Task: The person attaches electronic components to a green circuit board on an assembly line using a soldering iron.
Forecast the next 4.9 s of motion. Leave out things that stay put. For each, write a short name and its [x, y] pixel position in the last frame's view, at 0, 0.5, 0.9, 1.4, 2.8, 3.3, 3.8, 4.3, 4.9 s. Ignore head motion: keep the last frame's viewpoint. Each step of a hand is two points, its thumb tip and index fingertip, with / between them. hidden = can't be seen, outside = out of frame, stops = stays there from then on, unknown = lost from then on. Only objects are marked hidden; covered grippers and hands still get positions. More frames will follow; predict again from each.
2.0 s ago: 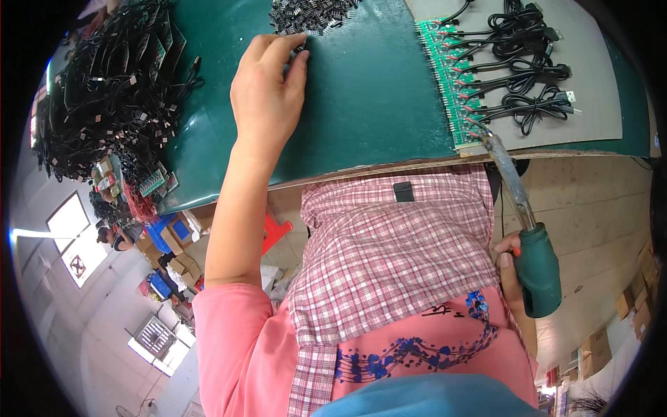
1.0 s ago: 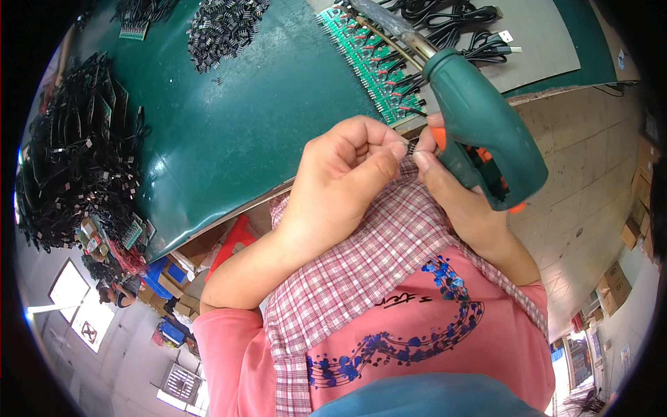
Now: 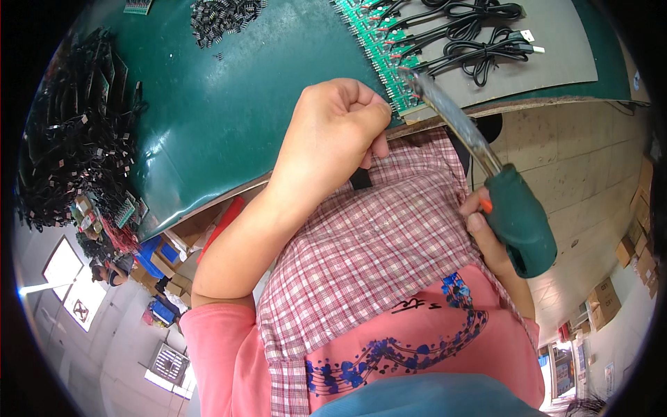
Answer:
green soldering gun: [509, 195] [504, 208] [503, 211] [500, 214] [523, 69] [597, 120] [584, 101] [588, 74] [626, 119]
green circuit board strip with USB cables: [417, 47] [417, 47] [417, 47] [417, 47] [417, 47] [138, 178] [127, 190] [120, 204] [120, 204]
left hand: [387, 106]/[387, 117] [393, 105]/[389, 118] [392, 104]/[388, 118] [393, 106]/[389, 117] [341, 31]/[329, 22] [100, 184]/[104, 170] [122, 210]/[125, 209] [70, 120]/[71, 110] unknown
right hand: [467, 213]/[470, 200] [471, 227]/[473, 216] [469, 227]/[469, 216] [464, 235]/[466, 214] [476, 114]/[483, 73] [554, 138]/[559, 94] [531, 128]/[539, 85] [530, 105]/[539, 65] [584, 127]/[592, 93]

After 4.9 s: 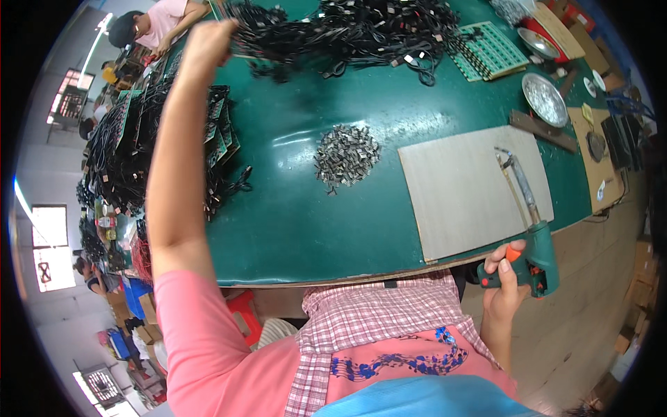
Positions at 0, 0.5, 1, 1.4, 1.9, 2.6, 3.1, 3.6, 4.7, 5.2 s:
green soldering gun: [537, 248] [552, 267] [548, 271] [528, 231] [538, 231] [492, 256] [525, 261] [536, 287] [536, 267] [546, 254]
stack of green circuit boards with black cables: [269, 40] [409, 96] [451, 175] [459, 184] [502, 191] [464, 199] [466, 197] [465, 197] [470, 202] [473, 200]
left hand: [242, 22]/[239, 32] outside/[365, 3] [398, 173]/[402, 184] [430, 181]/[425, 209] [469, 197]/[467, 185] [408, 184]/[401, 167] [414, 160]/[416, 156] [418, 200]/[419, 192] [459, 209]/[466, 171] unknown
right hand: [505, 261]/[516, 241] [524, 269]/[536, 253] [518, 275]/[530, 254] [484, 248]/[496, 223] [495, 219]/[514, 210] [460, 262]/[474, 236] [484, 278]/[501, 259] [500, 279]/[521, 271] [508, 264]/[521, 252] [518, 275]/[527, 251]

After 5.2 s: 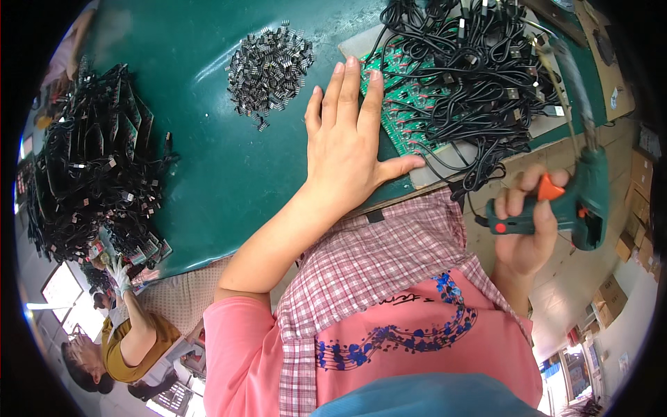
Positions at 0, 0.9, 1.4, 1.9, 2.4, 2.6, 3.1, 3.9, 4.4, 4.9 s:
green soldering gun: [584, 186] [552, 216] [536, 168] [493, 144] [461, 115] [451, 114] [510, 218] [497, 191] [493, 194] [488, 198]
small black pinned component: hidden hidden hidden [280, 136] [404, 172] [405, 174] [363, 108] [373, 99] [380, 94] [379, 95]
right hand: [547, 213]/[555, 174] [498, 263]/[522, 203] [488, 213]/[495, 162] [451, 201]/[455, 147] [413, 176]/[416, 154] [415, 178]/[416, 156] [465, 252]/[476, 223] [452, 225]/[457, 211] [453, 227]/[456, 210] [451, 226]/[451, 226]

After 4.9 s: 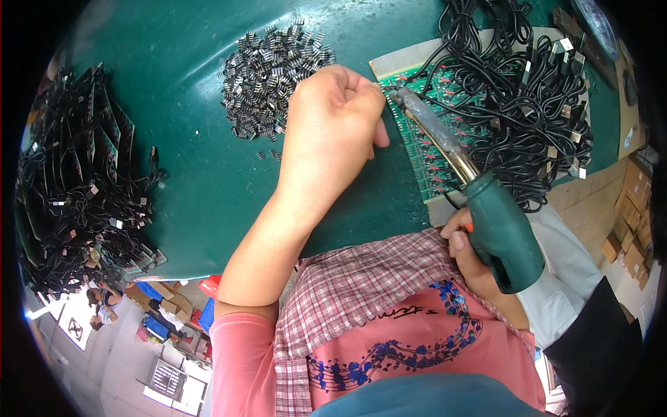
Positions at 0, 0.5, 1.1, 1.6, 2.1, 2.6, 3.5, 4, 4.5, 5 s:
green soldering gun: [492, 208] [489, 211] [516, 197] [522, 199] [500, 184] [507, 213] [495, 207] [491, 208] [491, 208] [511, 207]
small black pinned component: hidden hidden [262, 150] [348, 178] [444, 216] [389, 92] [387, 93] [387, 93] hidden hidden
right hand: [452, 233]/[452, 233] [452, 234]/[456, 225] [466, 225]/[477, 203] [460, 229]/[472, 199] [443, 222]/[449, 197] [462, 239]/[465, 216] [453, 234]/[453, 226] [452, 234]/[454, 229] [452, 234]/[449, 231] [463, 230]/[464, 222]

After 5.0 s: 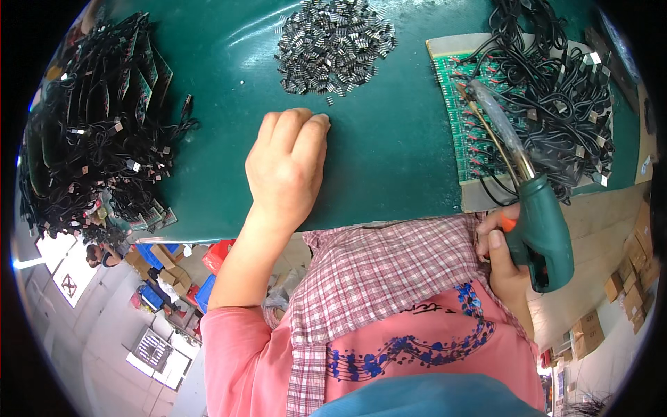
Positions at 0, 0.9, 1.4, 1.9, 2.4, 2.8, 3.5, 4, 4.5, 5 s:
green soldering gun: [538, 211] [514, 178] [524, 213] [527, 212] [520, 217] [521, 220] [537, 224] [508, 166] [521, 205] [515, 218]
small black pinned component: [328, 119] [464, 211] [437, 91] [437, 92] hidden hidden hidden hidden hidden hidden
small black pinned component: hidden [312, 123] [312, 123] [312, 123] [312, 123] [314, 121] [316, 116] [457, 200] [427, 102] [432, 102]
left hand: [315, 131]/[322, 116] [443, 214]/[445, 205] [432, 90]/[432, 100] [428, 93]/[429, 103] unknown
right hand: [491, 228]/[491, 220] [470, 209]/[481, 180] [481, 232]/[488, 216] [479, 232]/[486, 225] [478, 233]/[483, 231] [479, 239]/[476, 231] [490, 239]/[490, 229] [458, 209]/[469, 182] [474, 228]/[475, 209] [475, 240]/[474, 225]

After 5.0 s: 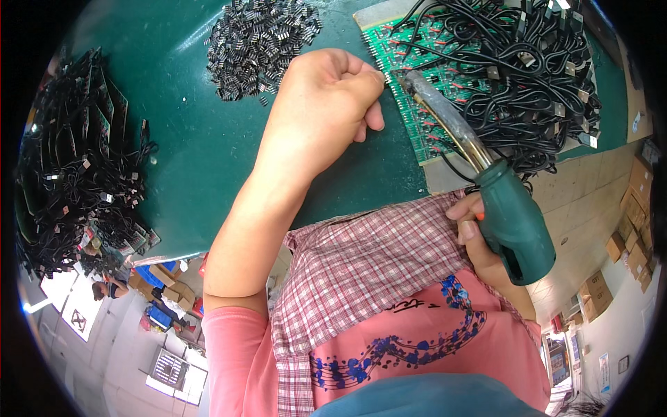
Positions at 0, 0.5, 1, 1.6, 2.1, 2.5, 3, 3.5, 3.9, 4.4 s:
green soldering gun: [503, 196] [510, 197] [500, 200] [500, 200] [504, 200] [535, 211] hidden [522, 195] stops
small black pinned component: hidden hidden hidden hidden hidden [243, 98] [247, 100] [305, 84] [304, 82] [351, 106]
right hand: [461, 226]/[457, 209] [460, 224]/[457, 214] [461, 223]/[460, 213] [461, 221]/[464, 212] [461, 227]/[459, 217] [488, 230]/[494, 211] [631, 166]/[636, 143] [476, 228]/[484, 207] [475, 228]/[472, 215] [472, 227]/[469, 215]

